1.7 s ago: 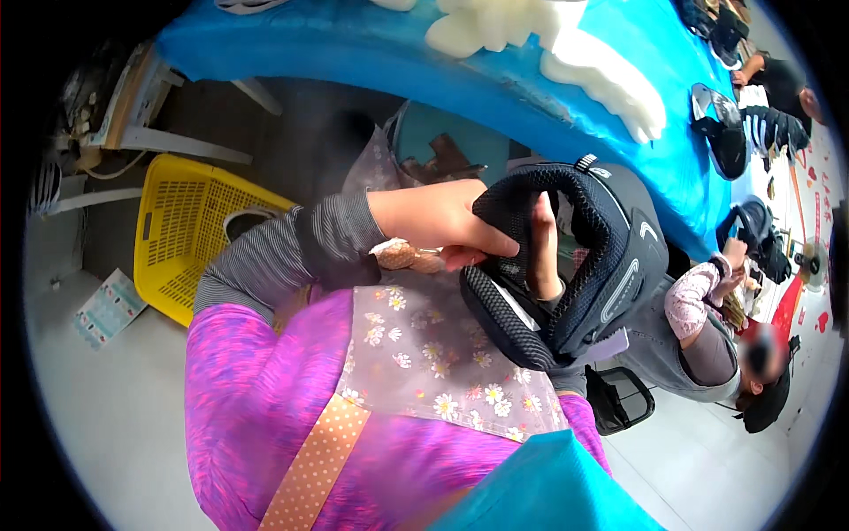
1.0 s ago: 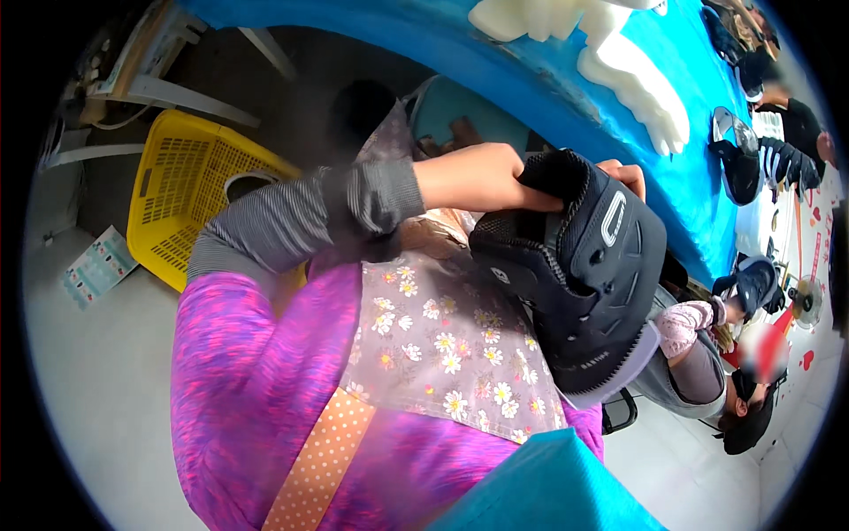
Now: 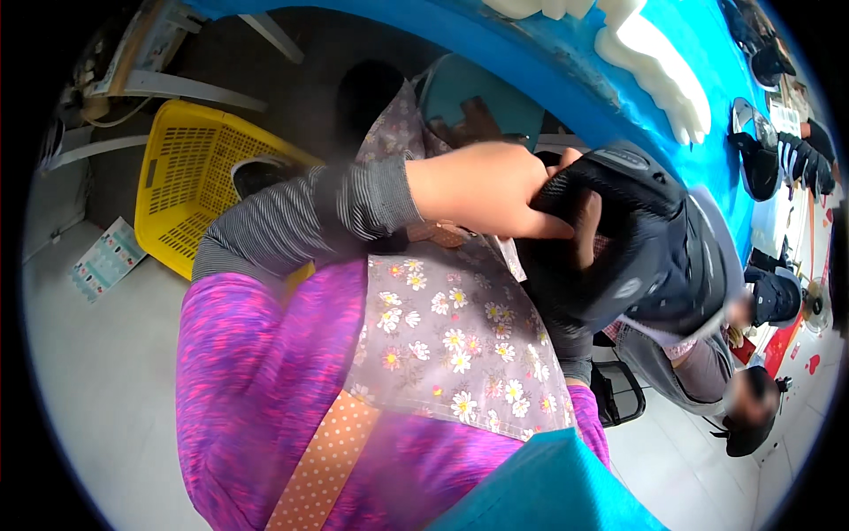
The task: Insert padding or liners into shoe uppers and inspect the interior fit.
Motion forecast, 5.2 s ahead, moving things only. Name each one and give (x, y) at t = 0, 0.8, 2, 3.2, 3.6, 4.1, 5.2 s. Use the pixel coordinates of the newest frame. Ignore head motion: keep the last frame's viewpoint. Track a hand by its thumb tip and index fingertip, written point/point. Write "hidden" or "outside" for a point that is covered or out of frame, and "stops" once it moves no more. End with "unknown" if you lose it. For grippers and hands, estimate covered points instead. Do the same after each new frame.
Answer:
black shoe upper with white edging: (634, 242) (649, 260) (628, 236) (496, 26) (420, 47) (392, 111) (398, 217)
left hand: (562, 237)/(526, 222) (553, 210)/(552, 194) (577, 152)/(587, 125) (519, 38)/(553, 60) (524, 62)/(511, 40) (547, 49)/(542, 41) (525, 17)/(507, 1)
right hand: (534, 187)/(559, 152) (602, 186)/(604, 156) (609, 170)/(600, 147) (640, 110)/(603, 112) (588, 122)/(594, 112) (569, 128)/(578, 112) (529, 142)/(570, 93)

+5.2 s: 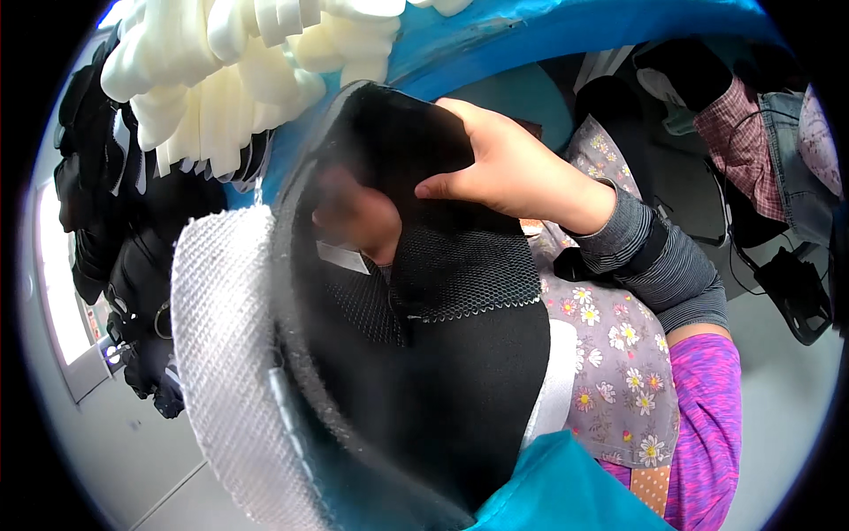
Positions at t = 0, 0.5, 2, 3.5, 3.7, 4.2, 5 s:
black shoe upper with white edging: (378, 312) (411, 298) (518, 69) (343, 291) (342, 351) (461, 339) (436, 349)
left hand: (309, 169)/(333, 123) (343, 148)/(349, 131) (525, 213)/(394, 92) (360, 342)/(350, 338) (355, 379)/(360, 378) (456, 347)/(465, 357) (436, 350)/(445, 362)
right hand: (422, 190)/(416, 118) (423, 179)/(428, 111) (492, 167)/(467, 96) (460, 244)/(450, 234) (451, 218)/(450, 216) (462, 215)/(462, 214) (473, 212)/(473, 210)

